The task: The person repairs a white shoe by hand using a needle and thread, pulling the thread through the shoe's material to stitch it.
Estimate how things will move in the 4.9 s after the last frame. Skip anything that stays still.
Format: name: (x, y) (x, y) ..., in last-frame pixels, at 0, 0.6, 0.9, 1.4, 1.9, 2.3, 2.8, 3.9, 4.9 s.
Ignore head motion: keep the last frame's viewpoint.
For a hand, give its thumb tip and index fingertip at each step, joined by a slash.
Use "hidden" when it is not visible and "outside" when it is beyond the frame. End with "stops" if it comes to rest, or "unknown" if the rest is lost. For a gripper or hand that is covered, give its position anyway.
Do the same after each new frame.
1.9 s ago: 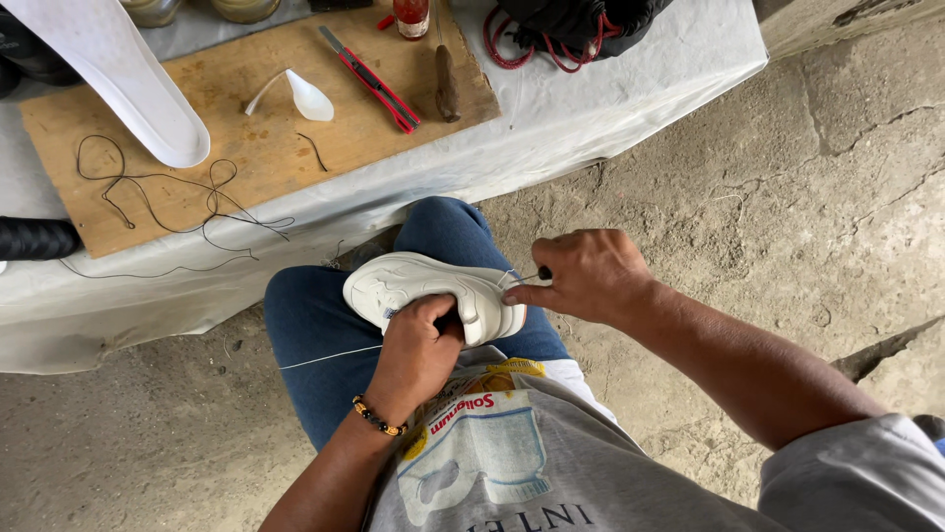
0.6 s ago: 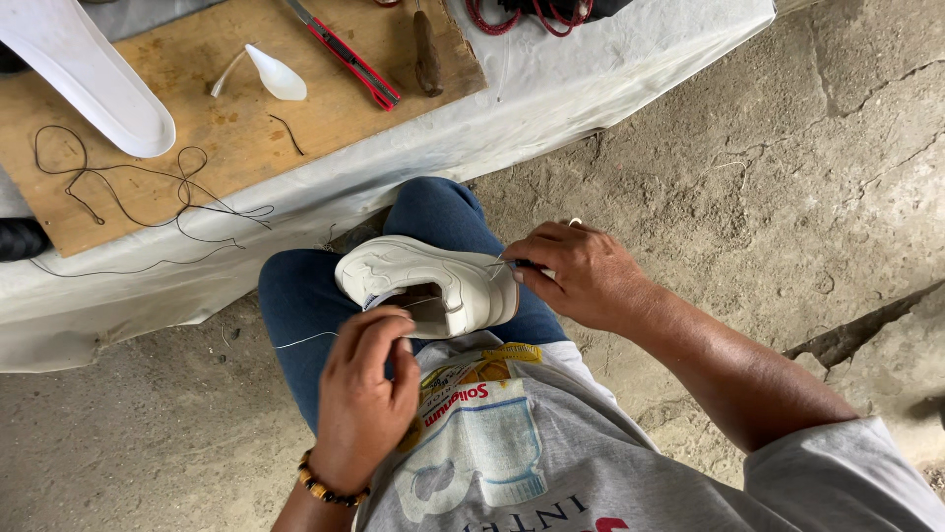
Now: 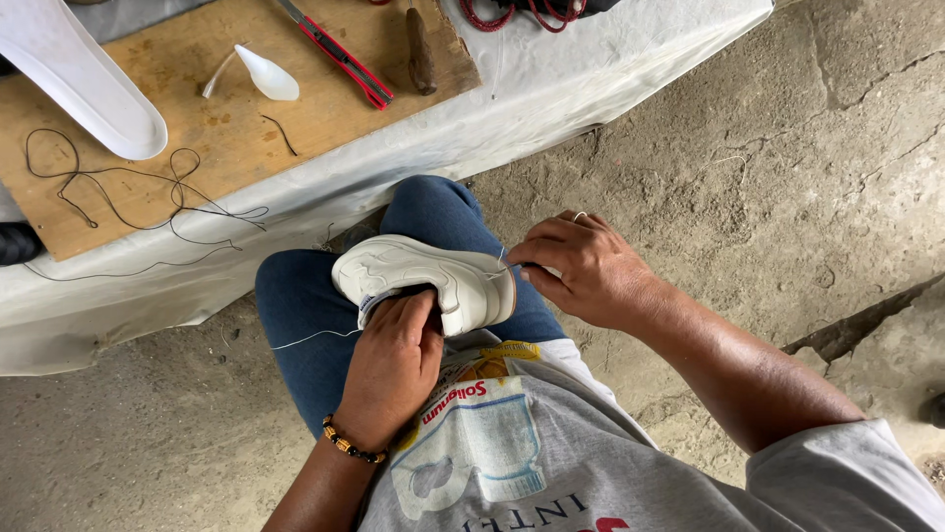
black-handled stitching awl: (521, 269) (544, 262) (730, 272) (531, 268) (545, 270) (560, 271) (522, 282) (583, 238) (526, 288)
white thread: (319, 335) (318, 336) (573, 240) (311, 340) (307, 350) (316, 346) (407, 306) (318, 351) (320, 343)
left hand: (431, 327)/(438, 295) (434, 322)/(440, 295) (434, 329)/(441, 298) (429, 331)/(416, 331) (430, 332)/(429, 324) (433, 327)/(437, 294) (414, 312)/(388, 318) (465, 312)/(446, 296) (460, 305)/(467, 300)
right hand: (518, 269)/(508, 259) (552, 273)/(529, 284) (771, 287)/(703, 248) (511, 277)/(489, 252) (542, 264)/(545, 288) (527, 283)/(515, 267) (478, 304)/(517, 277) (568, 241)/(557, 234) (523, 293)/(496, 275)

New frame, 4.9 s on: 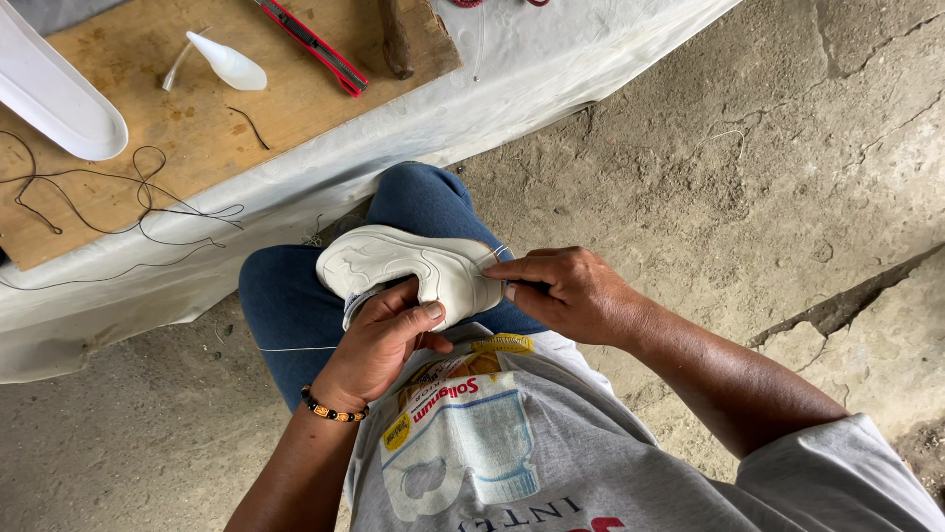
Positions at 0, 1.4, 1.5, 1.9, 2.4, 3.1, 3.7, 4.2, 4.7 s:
white sneaker: (413, 266) (396, 272) (394, 271) (398, 250) (397, 250) (399, 248) (400, 249) stops
black-handled stitching awl: (515, 282) hidden hidden (485, 243) (477, 250) (475, 253) (509, 260) (499, 254) (508, 248)
white thread: (301, 349) (299, 355) (296, 358) (263, 349) (266, 343) (293, 329) (295, 332) (328, 292) (271, 331)
left hand: (446, 302)/(454, 297) (447, 316)/(461, 300) (443, 315)/(459, 294) (405, 318)/(380, 277) (400, 304)/(414, 296) (425, 280)/(444, 249) (418, 283)/(424, 258) (288, 303)/(291, 290) (386, 312)/(379, 283)
right hand: (512, 287)/(484, 269) (480, 296)/(488, 284) (477, 294)/(482, 279) (490, 253)/(476, 247) (479, 251)/(484, 235) (476, 252)/(470, 248) (491, 269)/(490, 284) (469, 281)/(490, 249) (497, 259)/(480, 247)

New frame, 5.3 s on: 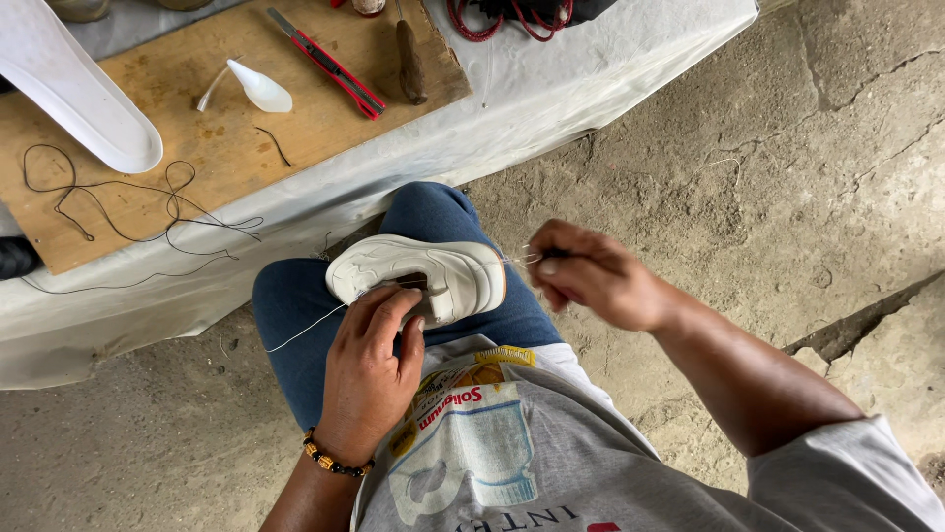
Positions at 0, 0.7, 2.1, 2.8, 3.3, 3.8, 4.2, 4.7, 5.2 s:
white sneaker: (418, 267) (420, 266) (422, 272) (421, 271) (402, 272) (407, 268) (407, 269) (402, 275) (398, 275)
black-handled stitching awl: (549, 254) hidden (510, 270) (560, 245) (502, 272) (509, 271) (507, 272) hidden hidden
white thread: (307, 328) (597, 244) (297, 343) (312, 346) (294, 353) stops
left hand: (417, 318)/(418, 292) (432, 306)/(442, 258) (425, 314)/(393, 339) (482, 288)/(452, 323) (440, 293)/(451, 280) (443, 294)/(451, 280) (444, 293)/(453, 274) (446, 302)/(455, 275) (445, 303)/(450, 282)
right hand: (545, 264)/(537, 273) (942, 293)/(909, 304) (471, 291)/(506, 268) (550, 246)/(533, 229) (488, 275)/(465, 256) (497, 271)/(470, 254) (497, 267)/(472, 260) (485, 278)/(492, 276) (475, 275)/(474, 270)

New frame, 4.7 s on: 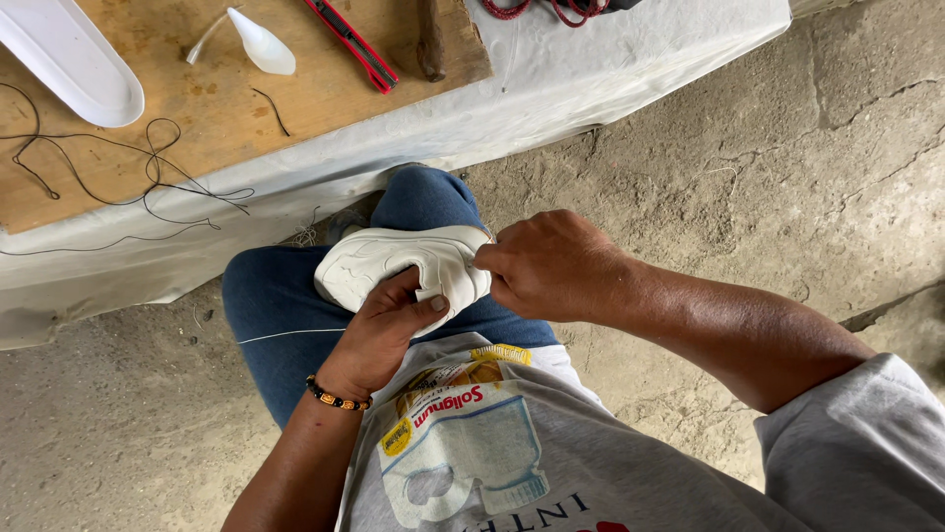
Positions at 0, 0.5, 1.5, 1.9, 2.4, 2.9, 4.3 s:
white thread: (291, 334) (288, 332) (328, 316) (271, 331) (250, 338) (378, 290) (239, 353)
left hand: (451, 294)/(461, 266) (450, 295)/(456, 273) (297, 310)/(293, 300) (410, 290)/(404, 277) (352, 324)/(343, 313) (317, 340)/(317, 343) (391, 308)/(407, 301)
right hand: (493, 272)/(500, 270) (483, 268)/(481, 262) (496, 251)/(496, 240) (497, 250)/(497, 243) (496, 248)/(496, 237) (492, 237)/(491, 231) (487, 238)/(491, 235)

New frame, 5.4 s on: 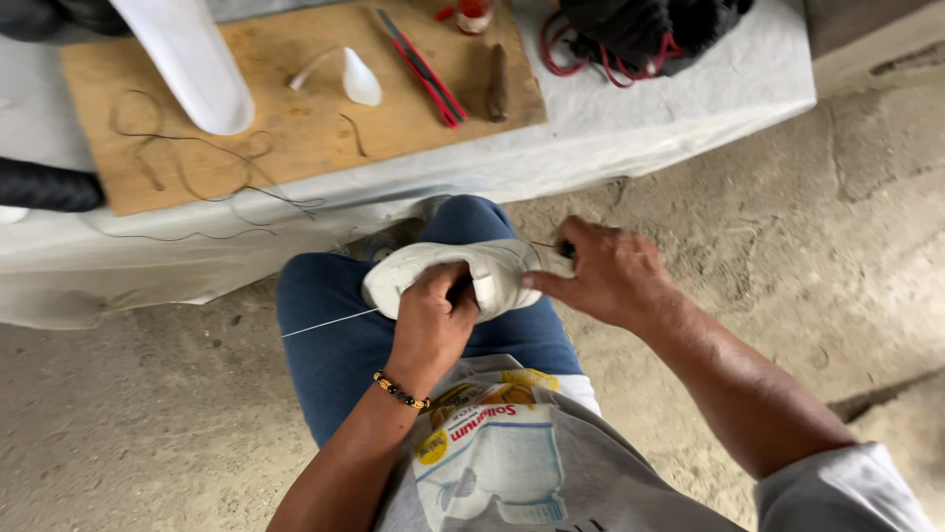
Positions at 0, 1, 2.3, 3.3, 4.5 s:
white sneaker: (452, 265) (474, 273) (468, 268) (506, 277) (500, 274)
black-handled stitching awl: (563, 248) (558, 261) outside (620, 296) (609, 268)
white thread: (329, 322) (322, 310) (645, 251) (362, 323) (362, 319)
left hand: (471, 277)/(480, 259) (427, 304)/(425, 267) (496, 319)/(482, 296) (462, 325)/(452, 349) (539, 290)/(504, 323)
right hand: (527, 274)/(564, 248) (554, 258)/(544, 250) outside (608, 265)/(615, 292) (590, 266)/(575, 261)

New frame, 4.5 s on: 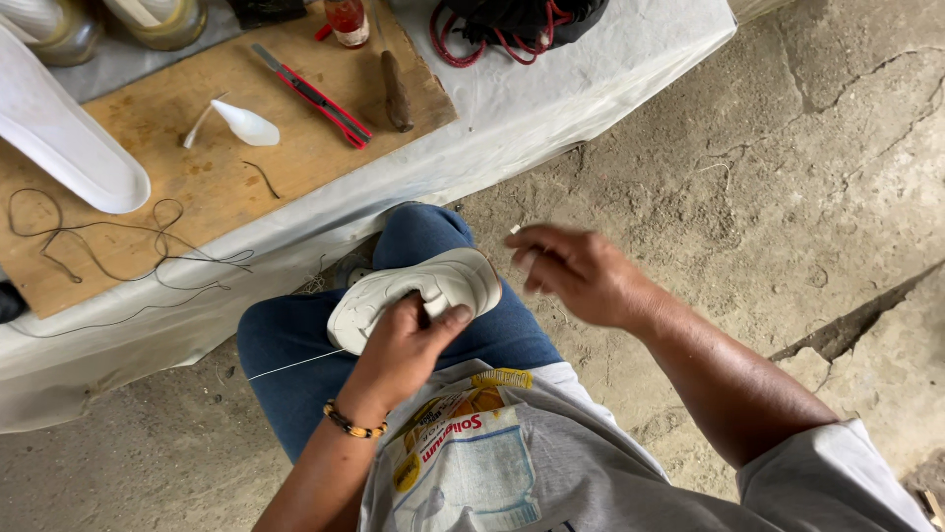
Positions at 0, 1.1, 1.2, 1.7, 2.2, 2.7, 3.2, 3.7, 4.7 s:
black-handled stitching awl: (540, 251) (517, 289) (517, 290) (505, 283) (493, 276) (483, 270) (481, 273) (498, 267) (509, 280)
white thread: (294, 364) (299, 359) (299, 360) (295, 361) (291, 363) (387, 312) (296, 364) stops
left hand: (469, 293)/(446, 331) (461, 294)/(461, 287) (461, 296)/(460, 289) (456, 306)/(459, 288) (458, 309)/(459, 290) (352, 346)/(347, 333) (422, 300)/(438, 301) (431, 304)/(442, 293) (427, 294)/(426, 276)
right hand: (520, 254)/(508, 251) (501, 289)/(475, 273) (503, 288)/(477, 274) (493, 288)/(480, 291) (473, 293)/(472, 289) (486, 272)/(485, 264) (479, 279)/(487, 267) (472, 283)/(512, 259) (498, 282)/(490, 274)

